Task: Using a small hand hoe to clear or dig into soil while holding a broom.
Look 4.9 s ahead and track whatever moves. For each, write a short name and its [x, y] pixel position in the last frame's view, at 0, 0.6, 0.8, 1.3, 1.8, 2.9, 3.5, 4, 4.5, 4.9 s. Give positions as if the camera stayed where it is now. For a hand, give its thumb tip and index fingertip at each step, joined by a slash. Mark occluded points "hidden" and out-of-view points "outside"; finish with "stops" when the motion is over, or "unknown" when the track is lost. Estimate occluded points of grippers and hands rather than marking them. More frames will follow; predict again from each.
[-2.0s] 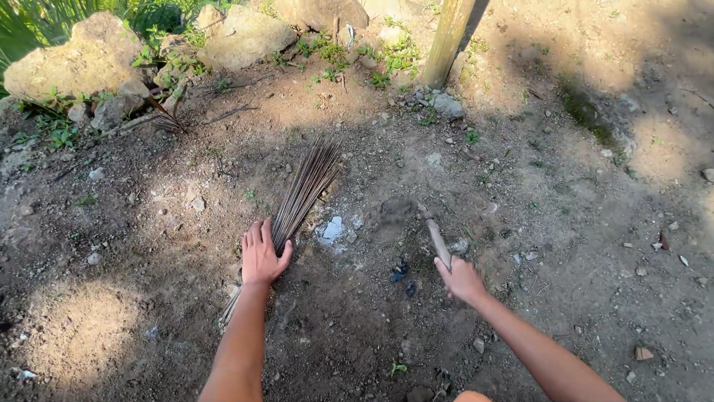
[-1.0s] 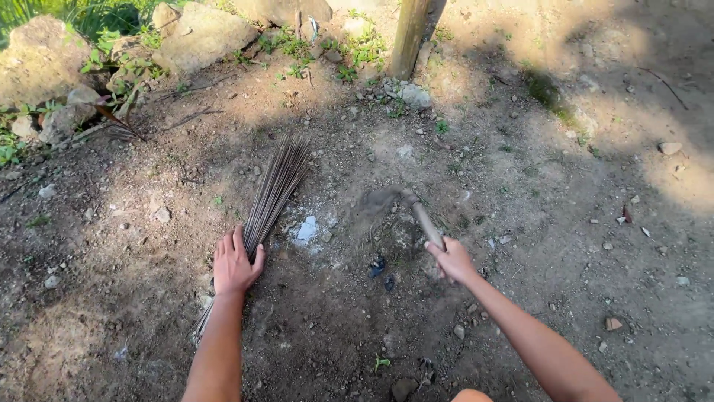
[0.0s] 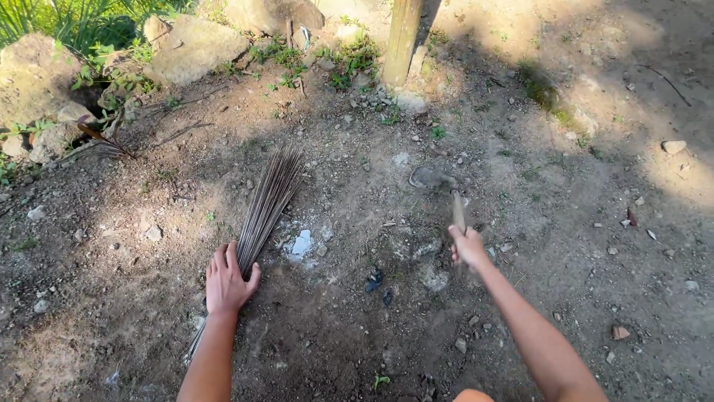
small hand hoe with wooden handle: [456, 201] [495, 196] [505, 194] [498, 200] [510, 195] [499, 202] [486, 207] [509, 187] [498, 176] [455, 203]
right hand: [449, 230]/[454, 238] [486, 208]/[489, 218] [486, 220]/[493, 233] [487, 220]/[491, 227] [494, 217]/[501, 228] [484, 221]/[488, 229] [478, 224]/[481, 234] [488, 201]/[488, 213] [478, 195]/[475, 207] [454, 223]/[453, 231]

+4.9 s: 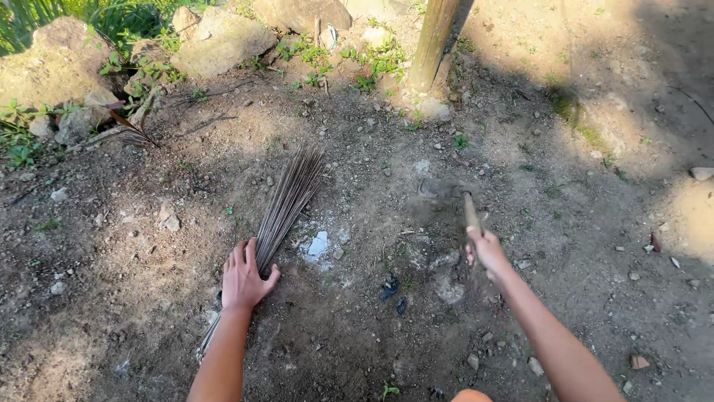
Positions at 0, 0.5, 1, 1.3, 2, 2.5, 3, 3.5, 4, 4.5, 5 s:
small hand hoe with wooden handle: [470, 208] [493, 151] [477, 152] [491, 167] [484, 176] [509, 161] [478, 178] [509, 171] [484, 191] [451, 227] [543, 218]
right hand: [468, 227]/[466, 235] [479, 162]/[477, 171] [466, 173]/[473, 182] [481, 184]/[481, 197] [473, 196]/[474, 207] [494, 186]/[499, 198] [478, 190]/[478, 203] [491, 190]/[490, 203] [485, 210]/[485, 221] [461, 251]/[465, 264] [531, 235]/[525, 251]

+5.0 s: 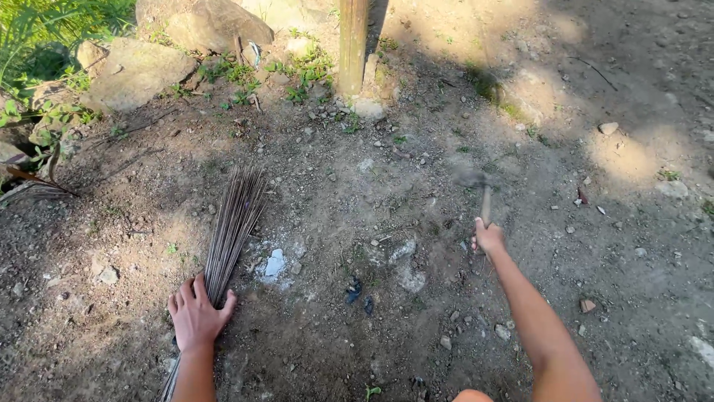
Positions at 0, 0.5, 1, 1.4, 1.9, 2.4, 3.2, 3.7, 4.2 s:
small hand hoe with wooden handle: [486, 199] [505, 213] [479, 255] [489, 201] [491, 190] [483, 188] [472, 166] [461, 172] [340, 162]
left hand: [230, 291]/[195, 274] [231, 288]/[196, 272] [231, 287]/[196, 269] [226, 284]/[189, 267] [232, 290]/[198, 268] [232, 286]/[195, 264] [230, 284]/[194, 263] stops
right hand: [478, 217]/[476, 233] [494, 224]/[491, 240] [467, 271]/[471, 272] [480, 206]/[478, 217] [485, 192]/[478, 202] [477, 194]/[473, 206] [459, 175]/[459, 186] [443, 173]/[438, 176] [336, 198]/[349, 197]

